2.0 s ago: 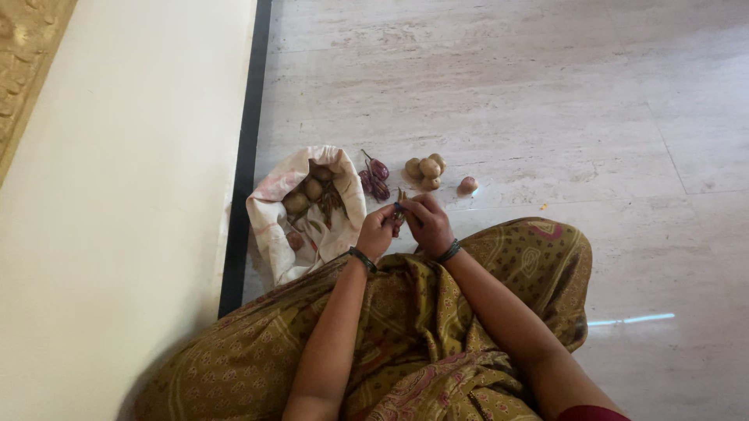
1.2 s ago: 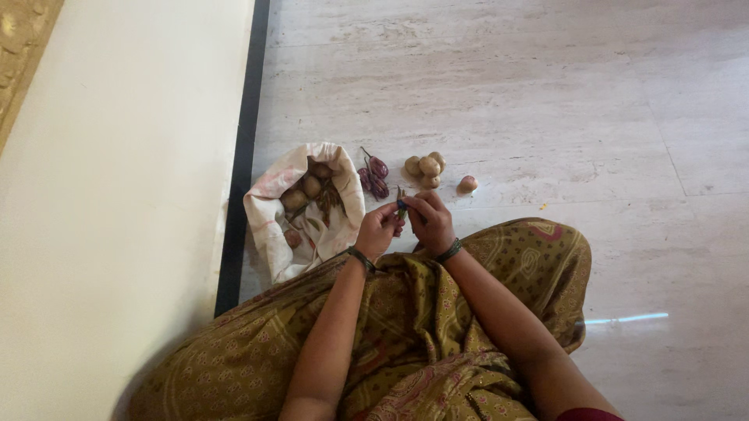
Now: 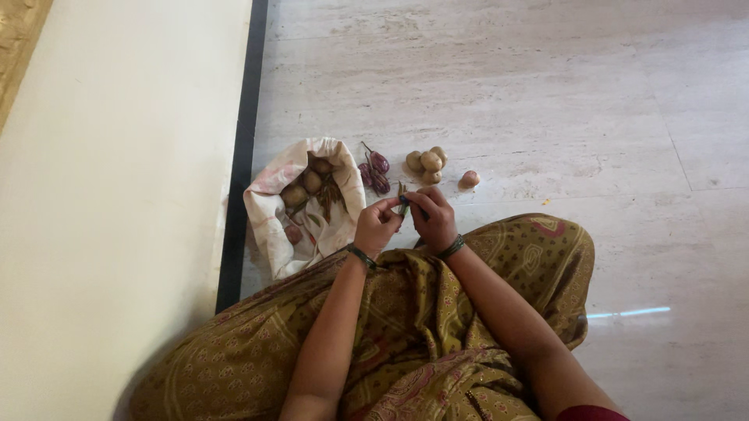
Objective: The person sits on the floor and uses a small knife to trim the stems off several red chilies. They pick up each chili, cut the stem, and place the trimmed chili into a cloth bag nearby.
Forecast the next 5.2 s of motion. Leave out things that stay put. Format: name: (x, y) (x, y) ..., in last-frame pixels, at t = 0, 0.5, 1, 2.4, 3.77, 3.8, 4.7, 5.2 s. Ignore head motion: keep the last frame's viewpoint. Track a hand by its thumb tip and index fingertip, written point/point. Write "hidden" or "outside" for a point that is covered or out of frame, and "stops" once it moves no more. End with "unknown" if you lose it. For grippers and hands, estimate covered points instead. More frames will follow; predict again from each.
small dark blue cloth: (405, 201) (398, 208) (396, 212) (404, 208) (395, 215) (395, 216) (400, 209) (403, 207)
right hand: (412, 200)/(409, 193) (407, 211)/(401, 202) (404, 211)/(398, 205) (411, 207)/(407, 199) (404, 215)/(399, 207) (402, 217)/(397, 209) (406, 209)/(404, 202) (407, 208)/(404, 200)

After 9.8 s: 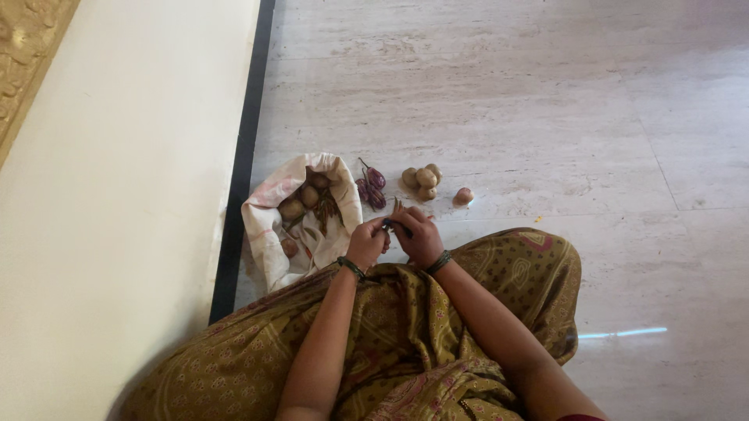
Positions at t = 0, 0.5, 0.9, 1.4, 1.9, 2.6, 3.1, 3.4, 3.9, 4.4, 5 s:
small dark blue cloth: (389, 222) (394, 219) (394, 219) (390, 222) (383, 228) (393, 221) (414, 220) (410, 231) stops
green chili: (386, 229) (391, 229) (389, 229) (388, 229) (390, 229) (393, 229) (401, 230) (388, 234) stops
left hand: (384, 230)/(396, 219) (387, 233)/(396, 219) (387, 232)/(397, 218) (385, 234)/(395, 223) (384, 229)/(392, 212) (391, 233)/(394, 221) (397, 235)/(399, 230) (391, 235)/(390, 239) stops
right hand: (395, 224)/(391, 217) (399, 220)/(396, 213) (399, 220)/(396, 213) (397, 224)/(393, 218) (390, 228)/(388, 221) (399, 221)/(395, 215) (418, 202)/(406, 206) (395, 229)/(393, 226) (394, 229)/(397, 224) (397, 228)/(393, 223) (395, 227)/(391, 225)

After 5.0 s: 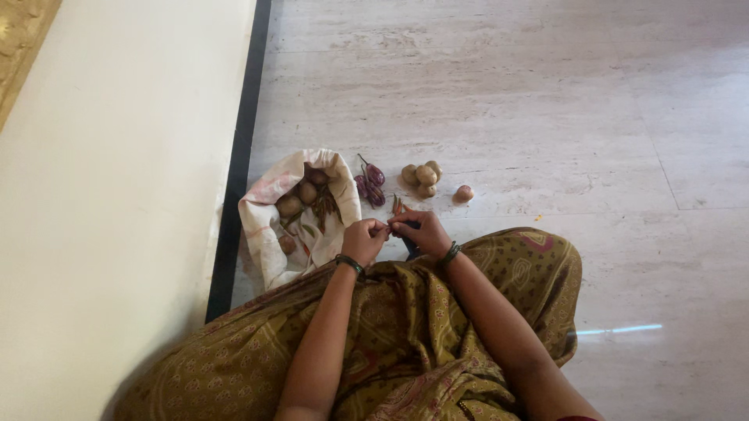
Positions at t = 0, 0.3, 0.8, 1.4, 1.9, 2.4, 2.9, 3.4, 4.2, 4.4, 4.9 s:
green chili: (389, 227) (386, 229) (387, 227) (385, 222) (386, 217) (399, 226) stops
brownish-green chili: (308, 230) (308, 230) (308, 230) (308, 230) (308, 230) (308, 230) hidden hidden (344, 201) (288, 204) (339, 216)
left hand: (389, 229)/(387, 233) (389, 233)/(385, 233) (386, 228)/(383, 229) (383, 222)/(380, 220) (376, 216)/(373, 215) (347, 201)/(342, 195) (328, 226)/(323, 213) (315, 227)/(298, 216) (354, 200)/(347, 193) (294, 202)/(287, 203) (342, 211)/(344, 209)
right hand: (396, 225)/(391, 223) (393, 229)/(391, 226) (393, 228)/(390, 224) (393, 227)/(389, 220) (397, 226)/(394, 224) (407, 222)/(408, 222) (413, 231)/(418, 230) (410, 233)/(416, 231) (415, 224)/(413, 220) (414, 229)/(410, 224) (413, 225)/(407, 215)

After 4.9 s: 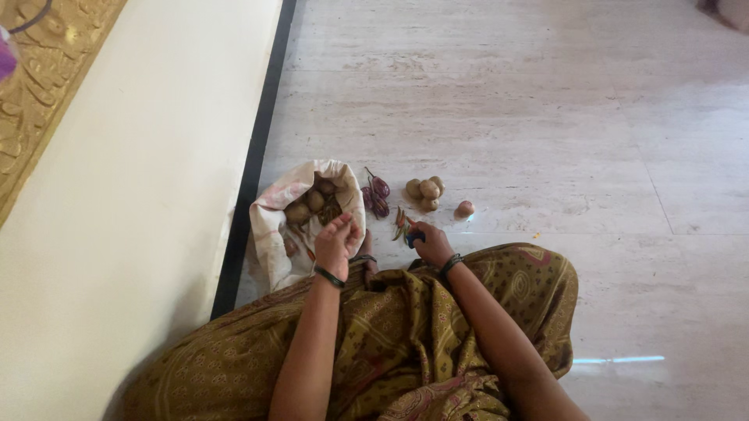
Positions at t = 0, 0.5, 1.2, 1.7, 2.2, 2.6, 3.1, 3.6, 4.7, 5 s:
small dark blue cloth: (415, 236) (392, 245) (388, 245) (391, 248) (387, 252) (388, 250) (387, 250) (391, 247) (397, 241) (401, 238)
brownish-green chili: (346, 227) (384, 253) (384, 252) (386, 251) (383, 252) (385, 250) (383, 250) (387, 251) (394, 248) (397, 250)
left hand: (349, 223)/(351, 220) (384, 251)/(390, 247) (392, 253)/(396, 246) (397, 253)/(398, 240) (394, 253)/(396, 244) (394, 252)/(394, 241) (390, 252)/(392, 242) (390, 257)/(397, 243) (393, 254)/(402, 240) (396, 254)/(404, 243)
right hand: (417, 239)/(412, 229) (395, 246)/(394, 238) (395, 245)/(393, 240) (401, 249)/(396, 243) (396, 251)/(392, 246) (396, 249)/(391, 246) (395, 250)/(390, 245) (400, 247)/(392, 241) (404, 241)/(400, 236) (407, 238)/(403, 232)

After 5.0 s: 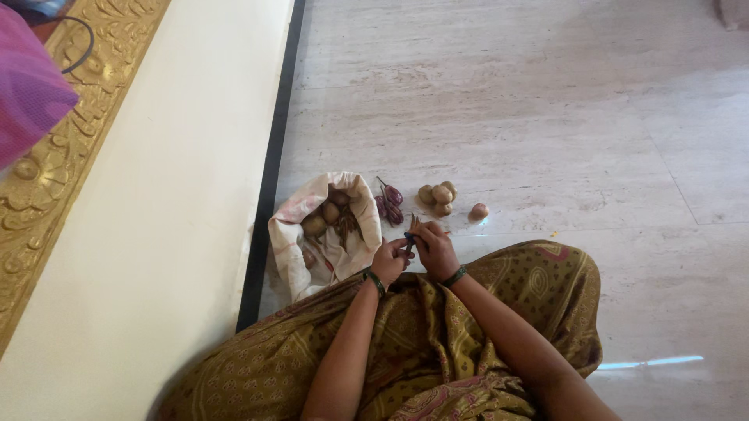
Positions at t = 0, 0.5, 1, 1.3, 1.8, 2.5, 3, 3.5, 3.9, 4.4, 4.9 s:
left hand: (406, 254)/(414, 242) (406, 253)/(413, 241) (401, 252)/(409, 239) (406, 252)/(413, 237) (408, 250)/(414, 237) (400, 246)/(407, 234) stops

